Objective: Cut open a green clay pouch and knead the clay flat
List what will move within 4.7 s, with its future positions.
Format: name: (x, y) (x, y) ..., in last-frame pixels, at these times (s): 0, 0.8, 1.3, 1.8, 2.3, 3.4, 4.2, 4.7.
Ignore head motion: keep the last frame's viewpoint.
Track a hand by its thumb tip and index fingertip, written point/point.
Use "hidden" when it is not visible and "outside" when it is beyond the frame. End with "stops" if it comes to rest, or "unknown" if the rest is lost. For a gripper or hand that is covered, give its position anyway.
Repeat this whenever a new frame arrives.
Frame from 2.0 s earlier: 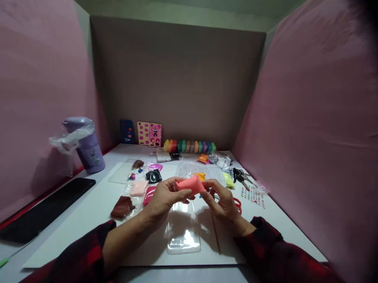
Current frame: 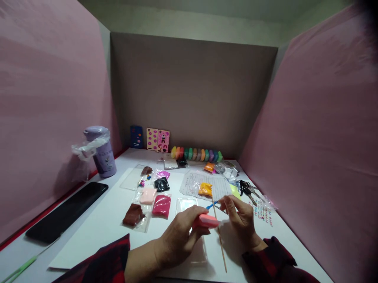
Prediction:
coral pink clay pouch: (207, 221) (202, 212) (199, 222) (202, 219) (202, 217) (202, 220) (201, 219) (200, 217)
left hand: (205, 229)/(210, 216) (202, 220)/(205, 205) (206, 222)/(211, 224) (206, 216)/(211, 218) (204, 213)/(210, 212) (202, 210)/(208, 212) (201, 207)/(204, 212) (200, 206)/(203, 211)
right hand: (226, 198)/(221, 206) (216, 213)/(211, 215) (212, 222)/(208, 227) (214, 219)/(210, 223) (216, 218)/(211, 221) (215, 217)/(212, 222) (216, 215)/(212, 221) (214, 214)/(212, 221)

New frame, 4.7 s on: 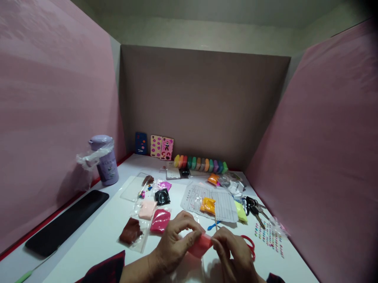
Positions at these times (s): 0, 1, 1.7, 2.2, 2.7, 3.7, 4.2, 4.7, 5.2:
coral pink clay pouch: (200, 244) (203, 238) (202, 239) (204, 241) (203, 241) (198, 228) (197, 224) (198, 228) (198, 228)
red-handled scissors: (247, 244) (247, 244) (247, 244) (247, 244) (247, 244) (248, 247) (227, 262) (225, 257) (225, 257)
left hand: (201, 232)/(204, 238) (209, 246)/(206, 239) (208, 245)/(209, 238) (208, 245)/(210, 237) (207, 246)/(210, 239) (202, 226)/(202, 227) (200, 221)/(199, 219) (202, 225)/(201, 222) (201, 225)/(200, 222)
right hand: (217, 241)/(214, 249) (219, 237)/(216, 244) (217, 237)/(216, 244) (217, 232)/(218, 243) (216, 233)/(218, 245) (257, 255)/(248, 249) (236, 273)/(231, 258) (232, 266)/(229, 257) (231, 267)/(229, 258)

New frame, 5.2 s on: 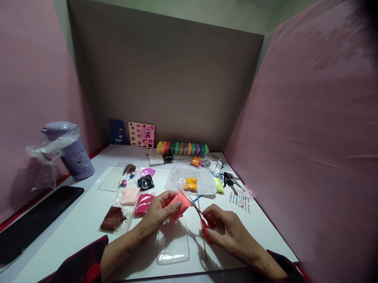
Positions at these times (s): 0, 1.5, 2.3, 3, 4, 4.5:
red-handled scissors: (203, 222) (204, 218) (204, 222) (223, 207) (209, 195) (209, 194)
right hand: (209, 230)/(207, 224) (211, 225)/(207, 225) (211, 230)/(207, 227) (231, 213)/(226, 213) (223, 200)/(216, 198) (220, 199)/(213, 198)

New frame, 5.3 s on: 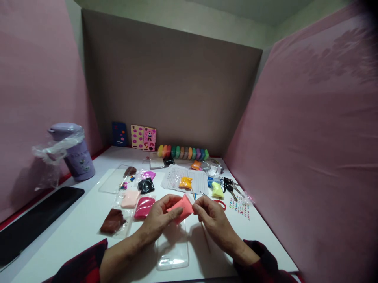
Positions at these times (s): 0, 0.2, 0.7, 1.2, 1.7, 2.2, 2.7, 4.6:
coral pink clay pouch: (182, 208) (205, 193) (230, 199) stops
long pack of multicolored clay pouches: (183, 153) (183, 153) (183, 153) (183, 153) (183, 153) (183, 153) (183, 153) (192, 157)
left hand: (183, 207)/(183, 201) (183, 206)/(181, 198) (182, 205)/(180, 201) (179, 203)/(179, 211) (184, 213)/(184, 224) (186, 227)/(183, 238) (183, 224)/(177, 231) (184, 214)/(184, 215)
right hand: (196, 204)/(198, 214) (217, 189)/(219, 195) (241, 193)/(242, 198) (232, 180)/(231, 186) (235, 182)/(234, 186) (236, 180)/(235, 184) (213, 159)/(215, 160) (223, 141)/(222, 142)

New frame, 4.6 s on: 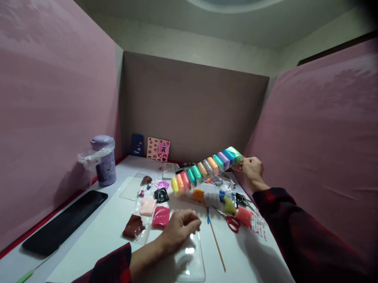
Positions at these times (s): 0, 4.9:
red-handled scissors: (230, 221) (218, 248)
right hand: (236, 156)/(235, 157) (212, 253)/(216, 236)

